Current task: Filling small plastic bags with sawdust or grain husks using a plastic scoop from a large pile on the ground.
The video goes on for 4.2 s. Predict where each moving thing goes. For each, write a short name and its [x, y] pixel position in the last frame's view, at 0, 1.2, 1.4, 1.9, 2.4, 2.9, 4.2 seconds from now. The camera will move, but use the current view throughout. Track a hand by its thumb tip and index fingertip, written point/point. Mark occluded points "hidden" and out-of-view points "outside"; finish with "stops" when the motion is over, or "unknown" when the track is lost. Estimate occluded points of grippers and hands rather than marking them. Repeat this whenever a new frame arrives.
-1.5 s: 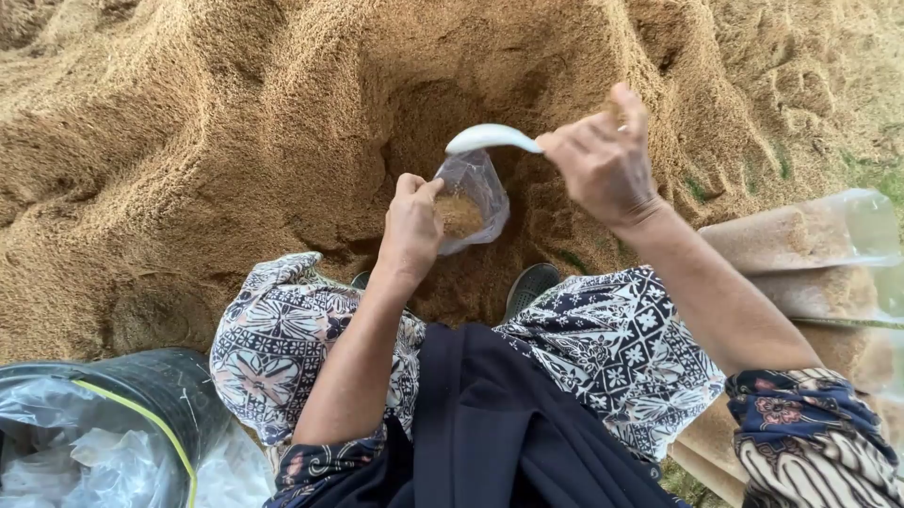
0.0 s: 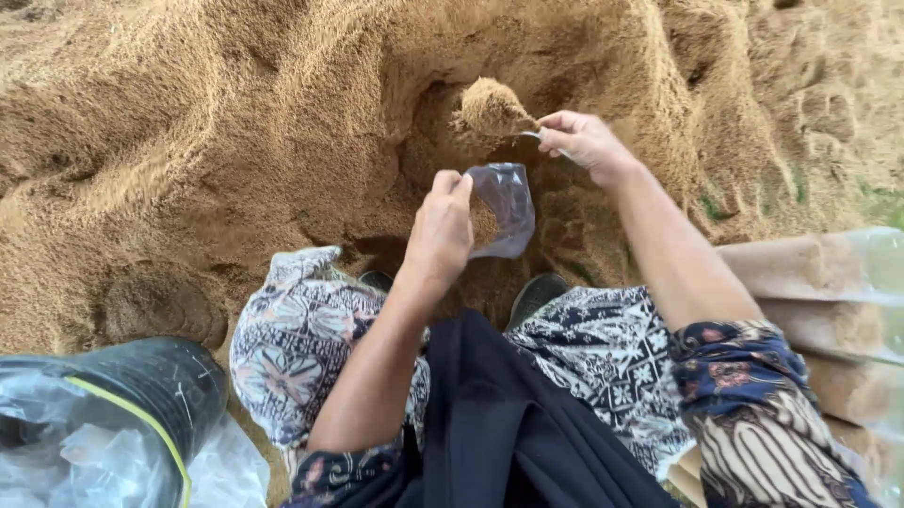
white plastic scoop: [508, 120] [556, 125] [515, 160] [470, 159] [520, 132] [518, 175] [520, 191]
left hand: [455, 211]/[468, 175] [464, 226]/[468, 180] [457, 236]/[474, 174] [468, 215]/[478, 167] [456, 205]/[467, 166] [462, 189]/[465, 162] [481, 208]/[475, 206]
right hand: [539, 139]/[538, 128] [588, 117]/[595, 117] [546, 170]/[539, 159] [470, 160]/[473, 154] [553, 143]/[553, 130] [566, 170]/[559, 174] [546, 231]/[551, 222]

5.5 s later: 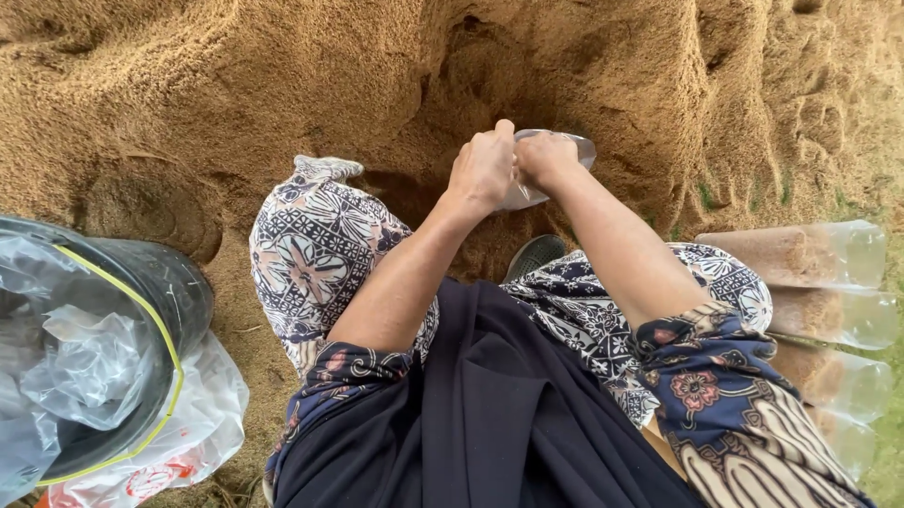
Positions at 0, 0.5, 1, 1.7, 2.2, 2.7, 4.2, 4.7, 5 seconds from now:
white plastic scoop: [517, 172] [516, 168] [515, 168] [514, 179] [611, 151] [556, 187] [575, 187] [565, 151] [531, 126]
small clear plastic bag of sawdust: [537, 171] [523, 177] [531, 170] [528, 174] [534, 189] [530, 187] [532, 206] [537, 193] [537, 192]
left hand: [508, 170]/[503, 150] [508, 155]/[493, 146] [519, 180]/[497, 193] [513, 192]/[495, 198] [518, 149]/[535, 149] [512, 156]/[515, 155] [495, 195]/[513, 158] [500, 173]/[510, 175] [510, 180]/[516, 172]
right hand: [517, 168]/[524, 162] [535, 151]/[536, 159] [530, 177]/[533, 182] [538, 166]/[541, 175] [638, 197]/[631, 187] [568, 219]/[565, 212] [631, 199]/[602, 189] [582, 166]/[581, 154] [545, 141]/[547, 131]

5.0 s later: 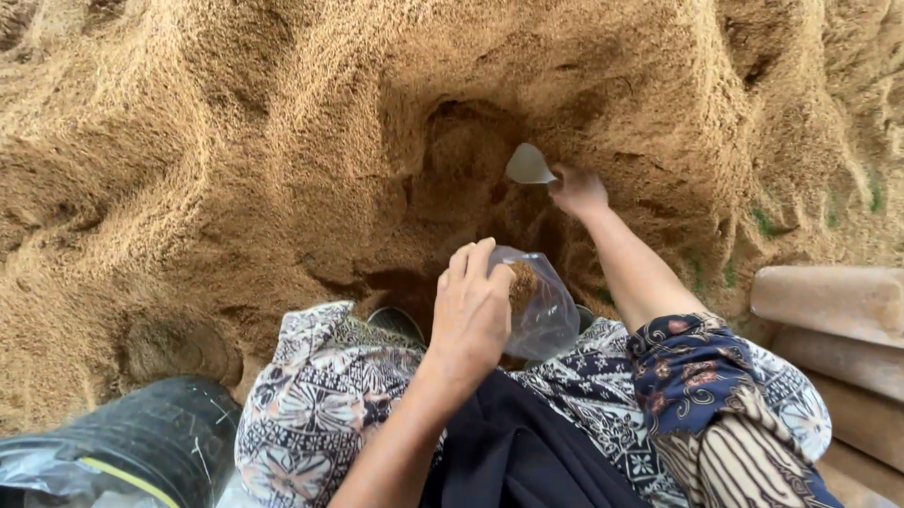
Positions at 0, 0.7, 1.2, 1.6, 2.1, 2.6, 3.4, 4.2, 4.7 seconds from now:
white plastic scoop: [534, 168] [508, 153] [571, 276] [555, 280] [593, 164] [488, 190] [565, 214] [593, 194] [561, 162]
small clear plastic bag of sawdust: [533, 303] [532, 305] [533, 304] [535, 298] [533, 291] [534, 300] [535, 283] [534, 288] [533, 295]
left hand: [501, 293]/[507, 282] [492, 290]/[505, 275] [493, 292]/[506, 262] [491, 292]/[500, 259] [498, 292]/[501, 276] [498, 302]/[505, 275] [492, 270]/[507, 248] [492, 281]/[499, 264] [502, 305]/[509, 276]
right hand: [550, 184]/[553, 169] [532, 171]/[530, 149] [614, 297]/[595, 264] [622, 293]/[588, 277] [605, 207]/[604, 178] [487, 195]/[488, 175] [615, 239]/[585, 205] [650, 220]/[652, 215] [565, 203]/[571, 176]

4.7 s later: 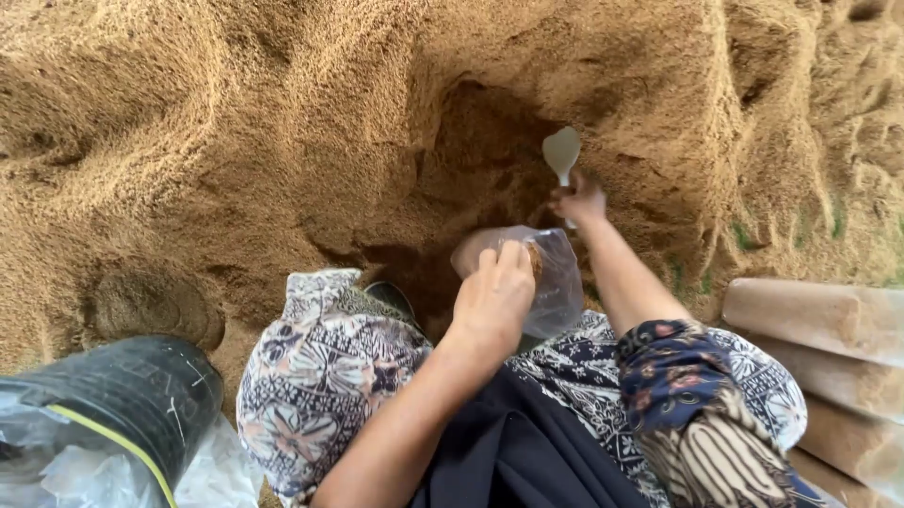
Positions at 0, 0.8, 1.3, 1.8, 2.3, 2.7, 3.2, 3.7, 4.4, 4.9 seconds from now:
white plastic scoop: [562, 155] [498, 144] [581, 229] [576, 208] [500, 212] [490, 174] [523, 124] [569, 164] [534, 257] [521, 265]
small clear plastic bag of sawdust: [537, 277] [540, 273] [534, 271] [530, 271] [542, 277] [540, 278] [543, 278] [535, 273] [527, 269] [518, 245]
left hand: [504, 284]/[514, 255] [499, 264]/[509, 248] [508, 241]/[507, 235] [498, 248]/[500, 241] [515, 278]/[512, 269] [511, 286]/[510, 271] [507, 276]/[509, 267] [496, 252]/[506, 247] [519, 261]/[496, 300] [499, 272]/[507, 295]
right hand: [561, 196]/[569, 171] [521, 171]/[520, 148] [627, 262]/[600, 232] [631, 235]/[622, 221] [538, 212]/[534, 211] [508, 165]/[506, 166] [528, 126]/[533, 117] [617, 184]/[603, 170] [586, 254]/[577, 254] [536, 262]/[540, 247]

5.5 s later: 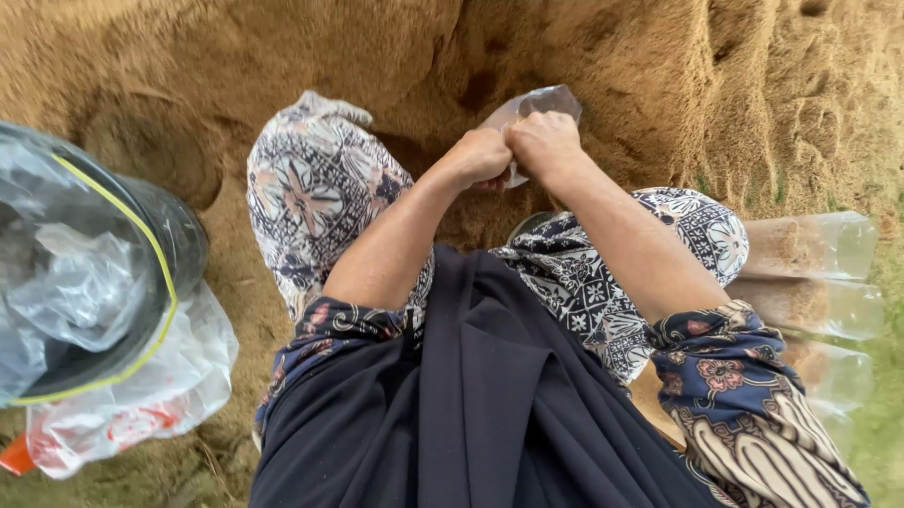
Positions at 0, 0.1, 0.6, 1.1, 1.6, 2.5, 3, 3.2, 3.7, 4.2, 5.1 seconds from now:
white plastic scoop: [513, 172] [515, 170] [523, 127] [502, 147] [529, 133] [555, 124] [563, 181] [537, 178] [525, 185] [594, 102] [506, 89]
small clear plastic bag of sawdust: [531, 124] [533, 127] [518, 150] [515, 139] [522, 159] [526, 165] [529, 168] [527, 168] [526, 163] stops
left hand: [505, 151]/[507, 183] [506, 157]/[507, 189] [513, 134]/[485, 136] [496, 132]/[492, 145] [490, 139]/[480, 135] [495, 146]/[499, 142] [504, 138]/[506, 134] [500, 144]/[513, 134] [503, 138]/[512, 130] [491, 145]/[507, 126] [495, 166]/[513, 135]
right hand: [523, 153]/[523, 149] [526, 156]/[523, 155] [550, 134]/[561, 142] [515, 148]/[519, 151] [565, 150]/[572, 144] [579, 176]/[582, 176] [605, 188]/[592, 187] [572, 182]/[566, 184] [561, 181]/[546, 185] [621, 115]/[616, 105] [507, 96]/[509, 84]

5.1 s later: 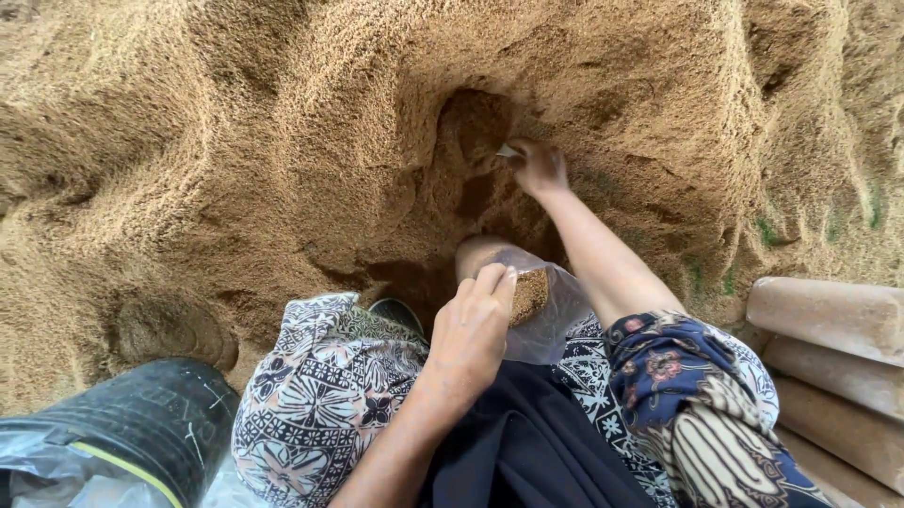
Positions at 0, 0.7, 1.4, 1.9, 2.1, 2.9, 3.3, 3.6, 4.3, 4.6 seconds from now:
white plastic scoop: [503, 151] [507, 144] [582, 308] [567, 300] [605, 209] [519, 192] [491, 160] [501, 161] [583, 284] [567, 290]
left hand: [494, 310]/[510, 270] [498, 293]/[514, 264] [487, 274]/[507, 250] [494, 273]/[501, 253] [492, 280]/[497, 263] [503, 300]/[514, 272] [507, 297]/[522, 265] [499, 294]/[514, 266] [493, 282]/[515, 256] [504, 282]/[515, 260]
right hand: [505, 160]/[506, 143] [543, 175]/[543, 143] [629, 334]/[613, 308] [628, 302]/[610, 301] [679, 239]/[667, 237] [545, 202]/[543, 191] [494, 168]/[497, 154] [516, 173]/[515, 156] [646, 309]/[628, 284] [615, 319]/[592, 304]

